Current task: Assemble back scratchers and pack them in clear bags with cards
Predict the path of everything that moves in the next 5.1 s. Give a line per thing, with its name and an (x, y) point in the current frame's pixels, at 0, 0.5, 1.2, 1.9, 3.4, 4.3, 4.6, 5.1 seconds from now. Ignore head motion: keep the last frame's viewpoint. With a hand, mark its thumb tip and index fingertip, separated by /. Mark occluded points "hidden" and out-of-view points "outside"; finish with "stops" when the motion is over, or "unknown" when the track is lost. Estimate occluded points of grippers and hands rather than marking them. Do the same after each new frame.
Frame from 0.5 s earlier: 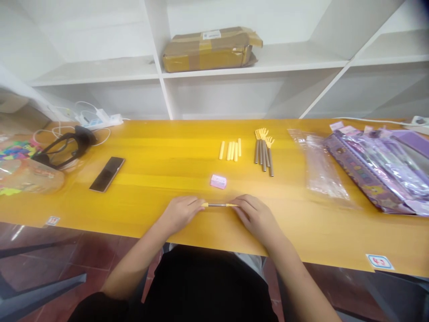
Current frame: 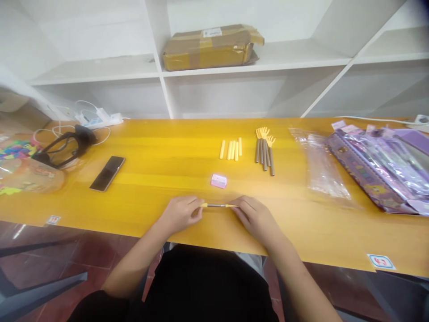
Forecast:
telescopic metal back scratcher with yellow ends: (218, 206) (219, 203) (246, 210) (219, 210) (211, 207) (238, 207) stops
left hand: (198, 207)/(203, 204) (170, 203)/(168, 205) (139, 199)/(138, 202) (192, 210)/(190, 208) (193, 208)/(190, 212) (135, 181)/(130, 193) (139, 190)/(136, 198) (156, 193)/(159, 199)
right hand: (234, 208)/(231, 207) (276, 211)/(267, 209) (364, 230)/(349, 216) (260, 216)/(244, 206) (228, 210)/(225, 213) (354, 232)/(342, 224) (351, 234)/(339, 225) (316, 225)/(303, 216)

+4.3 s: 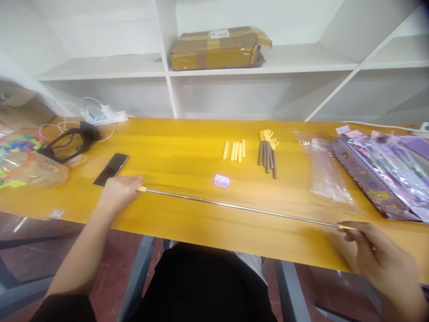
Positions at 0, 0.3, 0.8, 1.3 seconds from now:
telescopic metal back scratcher with yellow ends: (240, 207) (244, 210) (243, 207) (218, 211)
left hand: (139, 179)/(133, 189) (142, 187)/(139, 195) (159, 191)/(162, 197) unknown
right hand: (357, 236)/(345, 228) (353, 238)/(341, 229) (319, 227)/(305, 219) (238, 215)/(233, 216)

